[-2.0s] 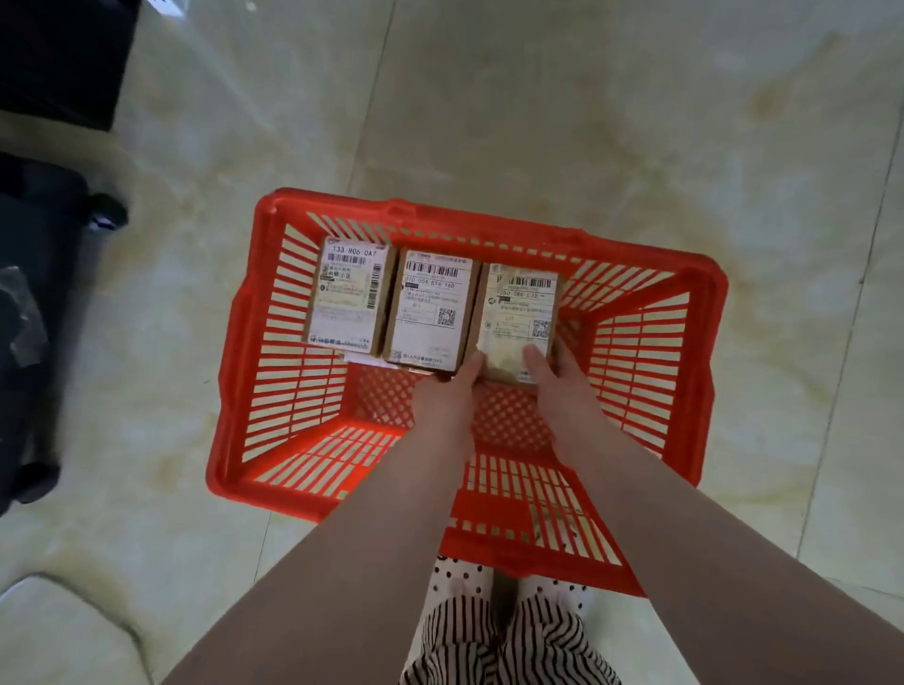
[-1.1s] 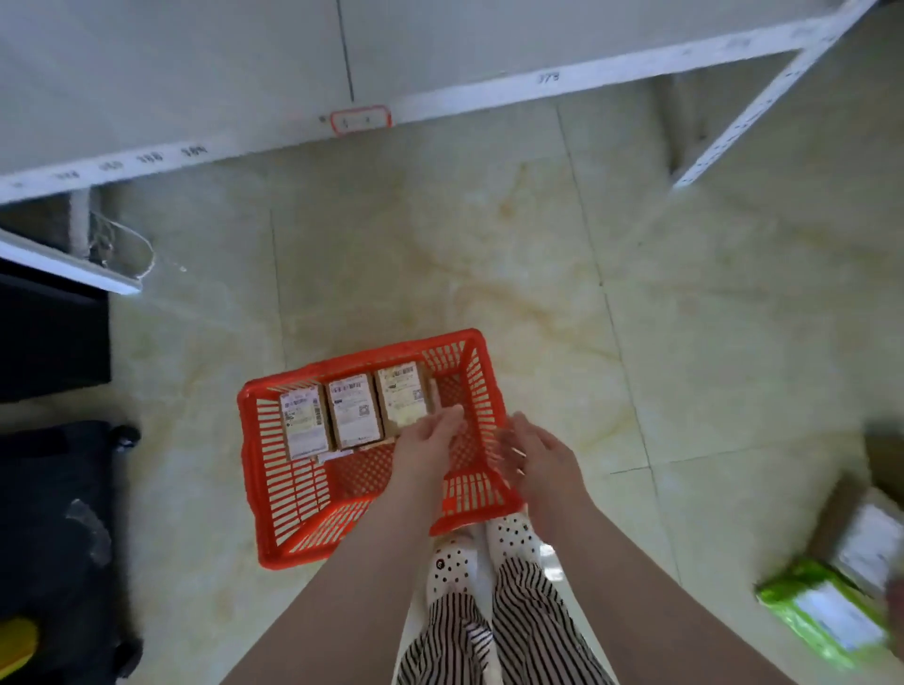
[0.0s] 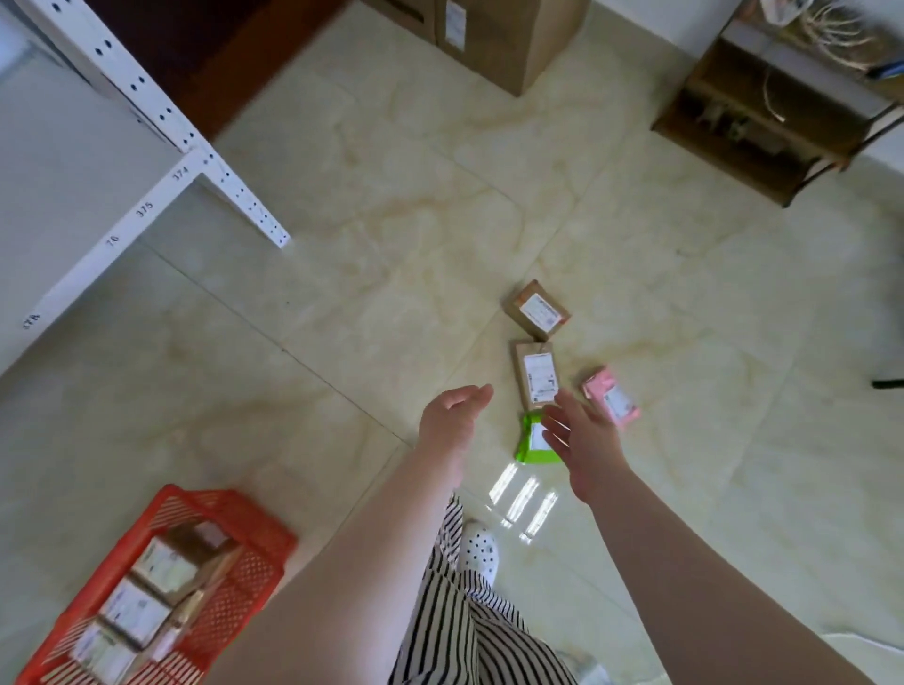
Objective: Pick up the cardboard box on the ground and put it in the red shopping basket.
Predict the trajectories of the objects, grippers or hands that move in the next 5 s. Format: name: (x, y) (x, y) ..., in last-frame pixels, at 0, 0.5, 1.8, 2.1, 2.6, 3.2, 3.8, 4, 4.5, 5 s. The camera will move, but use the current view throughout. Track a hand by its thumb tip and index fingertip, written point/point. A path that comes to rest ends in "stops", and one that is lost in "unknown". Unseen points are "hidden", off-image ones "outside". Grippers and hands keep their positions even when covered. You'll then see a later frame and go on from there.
long flat cardboard box: (537, 376) (537, 376) (483, 384) (432, 441) outside outside (205, 638) (205, 638) (207, 629) (207, 629)
left hand: (494, 387)/(484, 390) (508, 330)/(493, 336) (460, 401)/(456, 386) (382, 473)/(367, 453) outside outside outside outside outside outside
right hand: (556, 393)/(554, 398) (567, 331)/(565, 343) (515, 374)/(524, 370) (465, 437)/(468, 424) outside outside (193, 642)/(207, 620) (194, 645)/(213, 625) (138, 670)/(155, 657) outside

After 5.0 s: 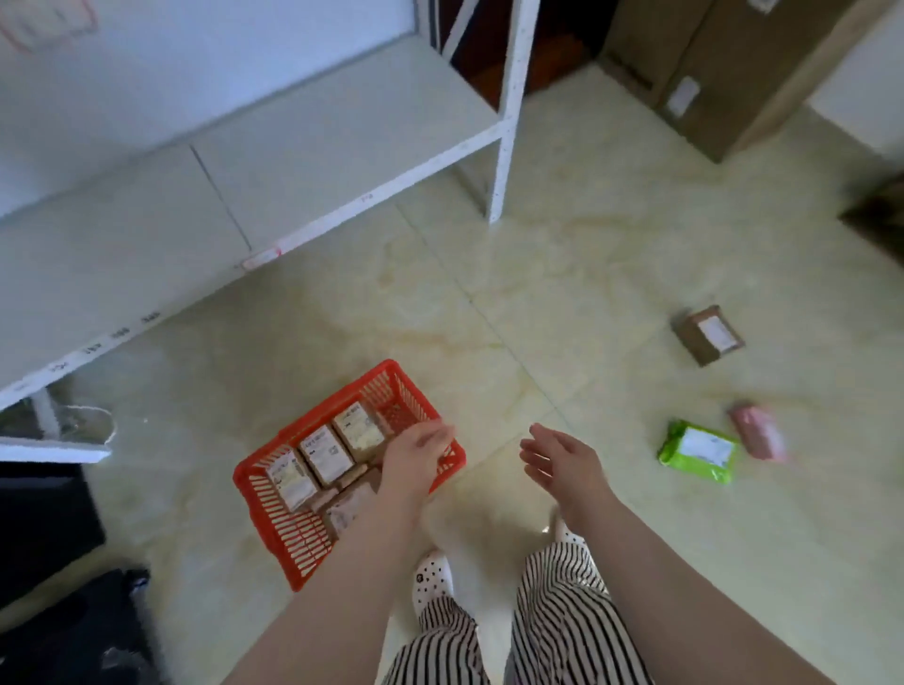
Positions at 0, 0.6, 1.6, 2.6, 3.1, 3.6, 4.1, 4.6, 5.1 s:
small brown cardboard box labeled J6-510: (710, 335) (710, 335) (710, 335) (718, 332) (676, 399) (459, 544) (344, 526) (343, 502) (349, 509)
left hand: (453, 434)/(451, 431) (872, 404)/(834, 400) (794, 279)/(755, 276) (753, 319)/(713, 319) (698, 404)/(664, 402) (453, 568)/(421, 575) (318, 546)/(303, 556) (319, 512)/(299, 528) (328, 518)/(310, 524)
right hand: (531, 432)/(525, 439) outside (837, 301)/(820, 334) (762, 327)/(758, 336) (724, 396)/(719, 393) (481, 546)/(483, 541) (346, 520)/(361, 504) (335, 501)/(352, 494) (343, 503)/(356, 495)

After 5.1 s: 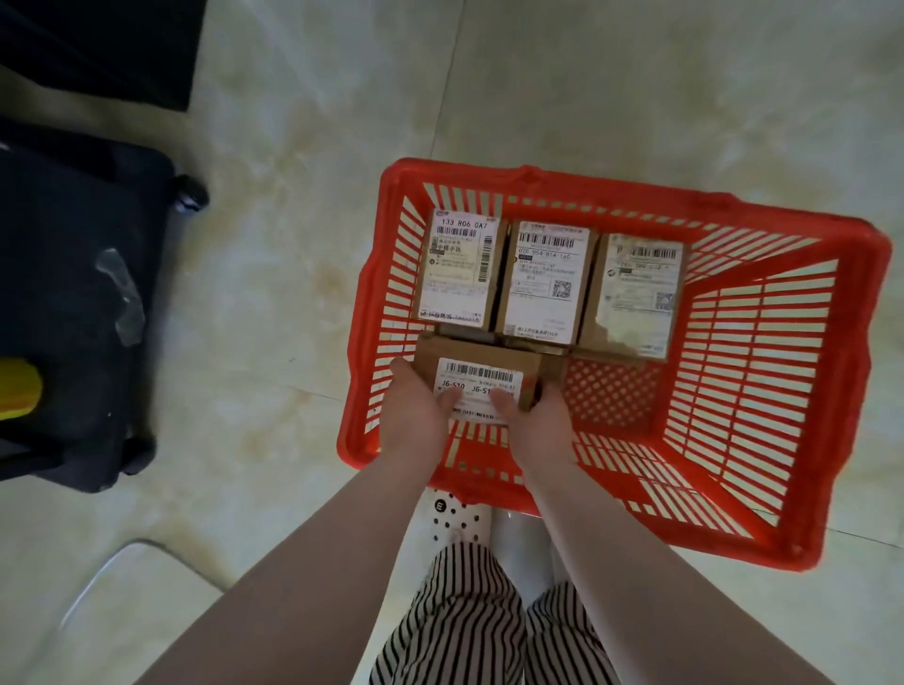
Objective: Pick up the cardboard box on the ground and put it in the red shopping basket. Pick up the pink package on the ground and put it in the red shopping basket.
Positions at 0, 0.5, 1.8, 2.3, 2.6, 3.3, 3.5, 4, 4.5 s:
left hand: (452, 387)/(420, 366) (477, 416)/(437, 402) unknown
right hand: (491, 386)/(513, 386) (556, 430)/(577, 432) unknown

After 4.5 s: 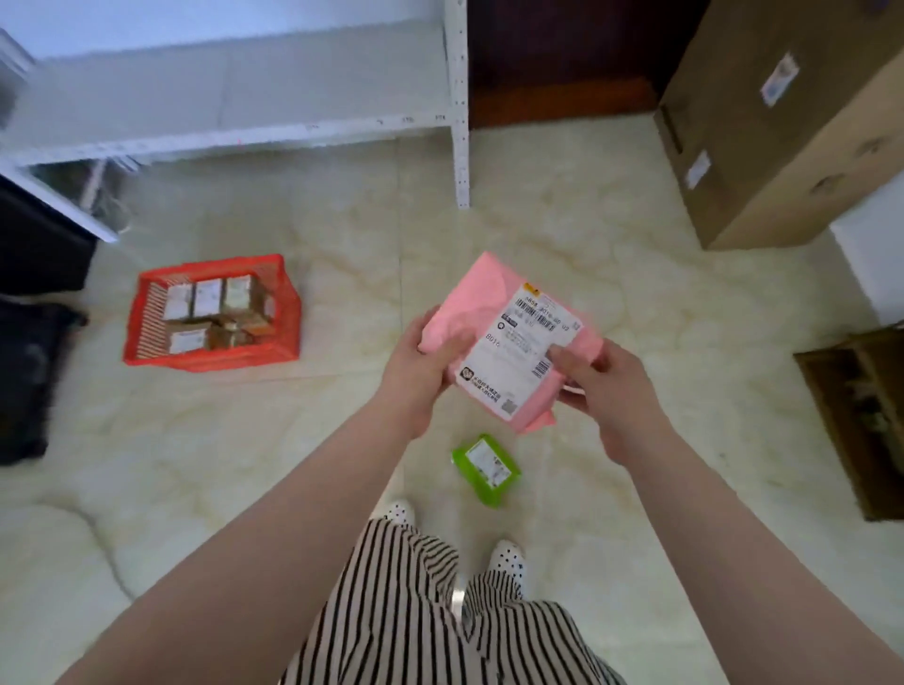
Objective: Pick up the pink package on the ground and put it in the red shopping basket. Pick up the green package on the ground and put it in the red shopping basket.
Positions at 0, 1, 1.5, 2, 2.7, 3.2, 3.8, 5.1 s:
pink package: (510, 343) (48, 293) (57, 259) (156, 286) (253, 337) stops
left hand: (469, 334)/(450, 314) outside/(13, 301) (14, 259)/(26, 268) (126, 278)/(135, 288) (230, 337)/(233, 342) (237, 335)/(236, 343) (216, 313)/(218, 321) (468, 413)/(465, 415)
right hand: (553, 356)/(551, 342) (56, 280)/(76, 272) (73, 249)/(84, 243) (167, 283)/(181, 281) (262, 332)/(271, 333) (263, 335)/(279, 337) (230, 314)/(243, 318) (511, 466)/(513, 471)

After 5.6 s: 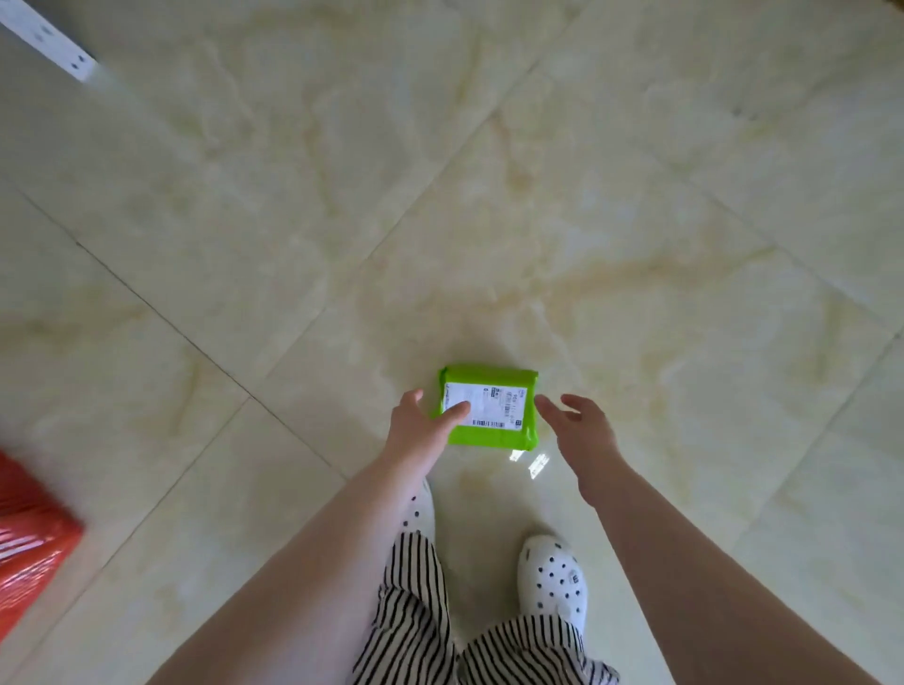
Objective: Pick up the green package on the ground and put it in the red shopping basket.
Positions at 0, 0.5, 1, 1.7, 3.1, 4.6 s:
green package: (487, 407) (483, 420) (368, 615) hidden hidden outside
left hand: (467, 399)/(422, 385) (456, 420)/(437, 425) outside unknown
right hand: (538, 392)/(557, 391) (514, 425)/(519, 432) outside/(439, 480) unknown

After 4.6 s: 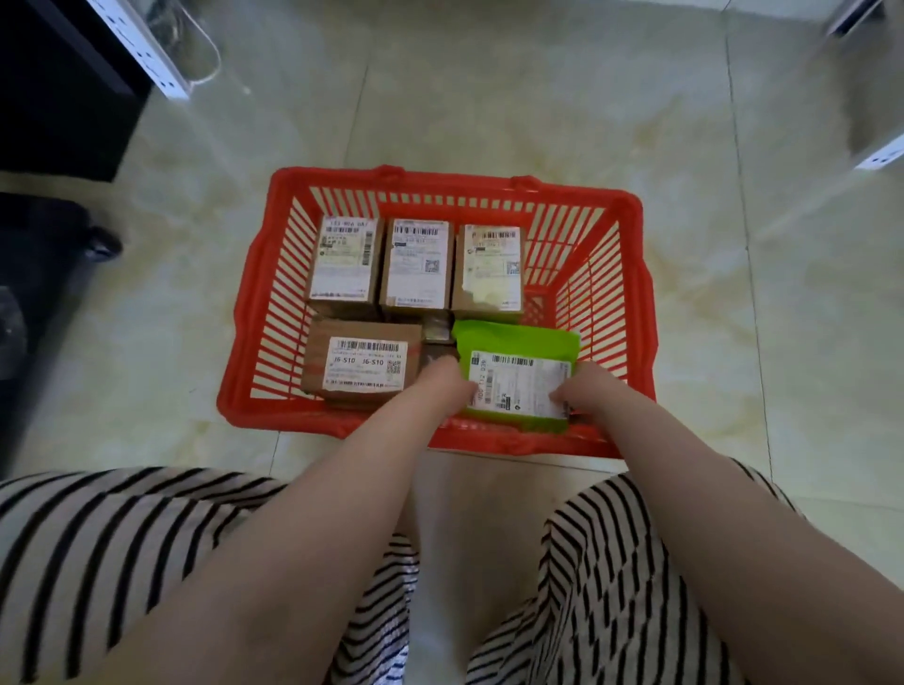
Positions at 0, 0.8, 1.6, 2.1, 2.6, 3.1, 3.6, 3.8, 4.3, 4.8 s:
left hand: (474, 388)/(462, 383) (490, 376)/(476, 379) (488, 380)/(471, 356) (497, 375)/(482, 349) (503, 378)/(472, 352) (498, 370)/(456, 351) (505, 369)/(462, 353) (493, 327)/(460, 333) (399, 284)/(328, 242) (403, 284)/(349, 233)
right hand: (555, 398)/(561, 390) (525, 357)/(538, 371) (524, 376)/(543, 391) (535, 374)/(553, 389) (528, 378)/(551, 390) (538, 378)/(546, 383) (532, 359)/(552, 367) (542, 315)/(559, 304) (511, 267)/(521, 284) (512, 270)/(522, 281)

